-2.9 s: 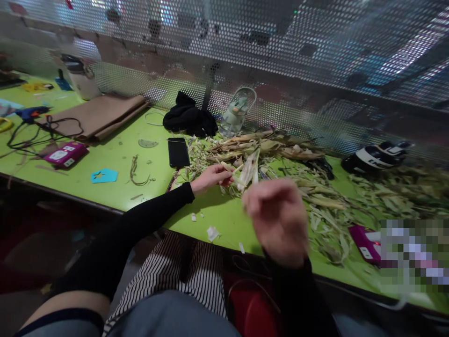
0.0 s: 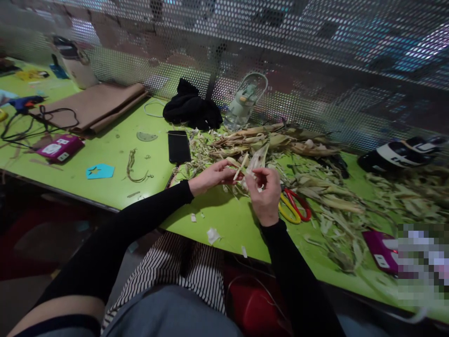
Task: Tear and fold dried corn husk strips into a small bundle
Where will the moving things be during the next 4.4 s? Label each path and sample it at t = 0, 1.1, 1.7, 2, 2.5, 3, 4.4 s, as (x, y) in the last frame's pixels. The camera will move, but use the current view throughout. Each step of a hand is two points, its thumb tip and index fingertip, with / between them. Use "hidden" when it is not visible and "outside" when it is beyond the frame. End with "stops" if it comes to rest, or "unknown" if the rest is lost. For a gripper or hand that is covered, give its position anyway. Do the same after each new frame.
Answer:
left hand: (237, 170)/(238, 169) (237, 172)/(237, 167) (235, 176)/(238, 173) (243, 179)/(242, 173) (237, 171)/(234, 167) (240, 180)/(241, 172) (240, 175)/(234, 173)
right hand: (248, 175)/(251, 173) (235, 182)/(233, 178) (238, 176)/(241, 177) (241, 174)/(244, 177) (236, 178)/(237, 178) (240, 176)/(240, 176) (243, 176)/(246, 177)

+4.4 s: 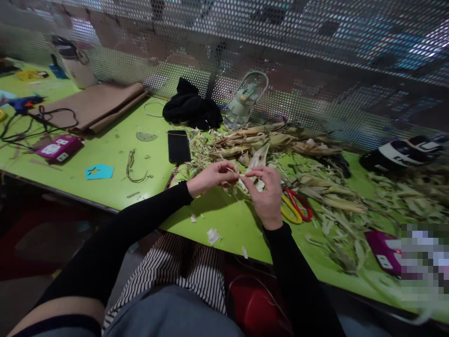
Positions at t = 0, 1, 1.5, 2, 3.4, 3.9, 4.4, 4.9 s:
left hand: (240, 175)/(234, 173) (237, 174)/(234, 172) (240, 185)/(235, 187) (240, 176)/(236, 182) (242, 175)/(237, 179) (241, 175)/(235, 177) (238, 185)/(239, 179) (237, 182)/(239, 178)
right hand: (243, 176)/(246, 176) (244, 175)/(242, 177) (239, 179)/(239, 169) (241, 175)/(248, 176) (243, 175)/(245, 176) (238, 180)/(238, 181) (238, 183)/(241, 186) (240, 186)/(244, 189)

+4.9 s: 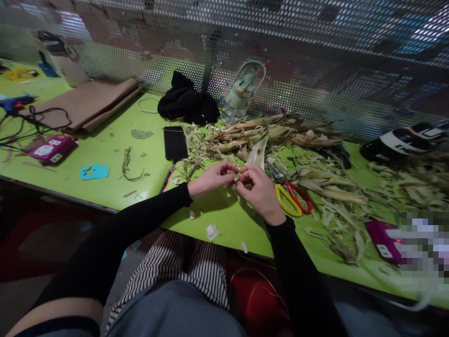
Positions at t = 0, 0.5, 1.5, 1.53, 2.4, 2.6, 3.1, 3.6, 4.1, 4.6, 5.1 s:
right hand: (239, 181)/(242, 184) (241, 175)/(241, 178) (237, 176)/(238, 173) (237, 176)/(239, 172) (242, 168)/(242, 171) (238, 172)/(241, 177) (242, 169)/(240, 171) (243, 168)/(245, 174) (238, 173)/(238, 177) (248, 166)/(248, 169) (240, 172)/(242, 185)

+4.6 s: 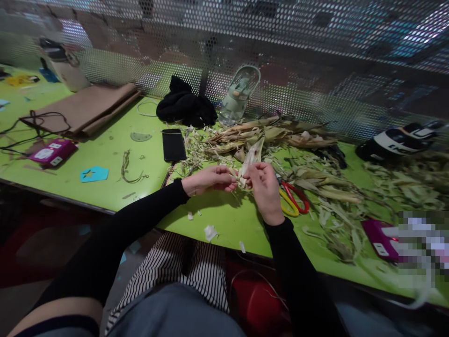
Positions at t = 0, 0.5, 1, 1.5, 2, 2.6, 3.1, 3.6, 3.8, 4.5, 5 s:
small bundle of corn husk strips: (238, 177) (235, 174) (238, 174) (239, 175) (240, 176) (241, 168) (236, 172) (236, 174) (239, 176) stops
left hand: (238, 180)/(236, 178) (239, 181)/(235, 177) (242, 177)/(238, 179) (239, 170)/(233, 174) (245, 183)/(237, 180) (240, 174)/(240, 172) (237, 173)/(232, 172) (234, 170)/(229, 172) (235, 172)/(231, 173) (240, 180)/(241, 176) (238, 179)/(238, 177)
right hand: (245, 167)/(246, 170) (237, 172)/(240, 185) (241, 170)/(238, 171) (243, 168)/(242, 171) (243, 170)/(242, 174) (249, 164)/(243, 165) (233, 175)/(236, 172) (236, 175)/(239, 175) (245, 170)/(245, 170) (236, 177)/(236, 181) (237, 180)/(239, 189)

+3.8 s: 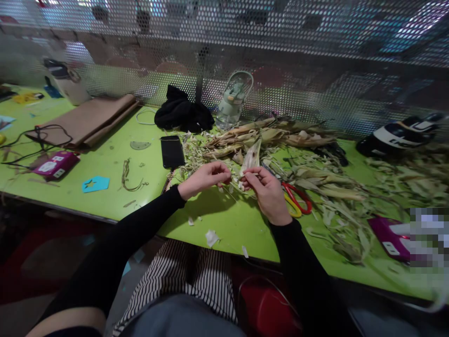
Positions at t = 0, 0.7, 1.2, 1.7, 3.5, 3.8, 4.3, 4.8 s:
left hand: (233, 175)/(229, 176) (238, 182)/(239, 178) stops
right hand: (242, 173)/(243, 173) (234, 179)/(234, 184) (234, 183)/(237, 192) (235, 174)/(238, 176) (230, 179)/(233, 172) (233, 176)/(237, 177) stops

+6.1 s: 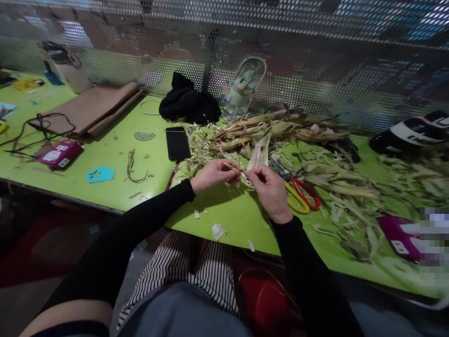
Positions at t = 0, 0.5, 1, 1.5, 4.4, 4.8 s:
small bundle of corn husk strips: (243, 172) (238, 166) (238, 165) (234, 156) (237, 164) (243, 166)
left hand: (241, 172)/(241, 172) (242, 166)/(243, 163) (243, 166)/(245, 162) (240, 156)/(239, 152) (241, 160)/(244, 161) (244, 165)/(240, 162)
right hand: (245, 171)/(248, 178) (236, 172)/(238, 183) (237, 169)/(236, 180) (232, 173)/(229, 182) unknown

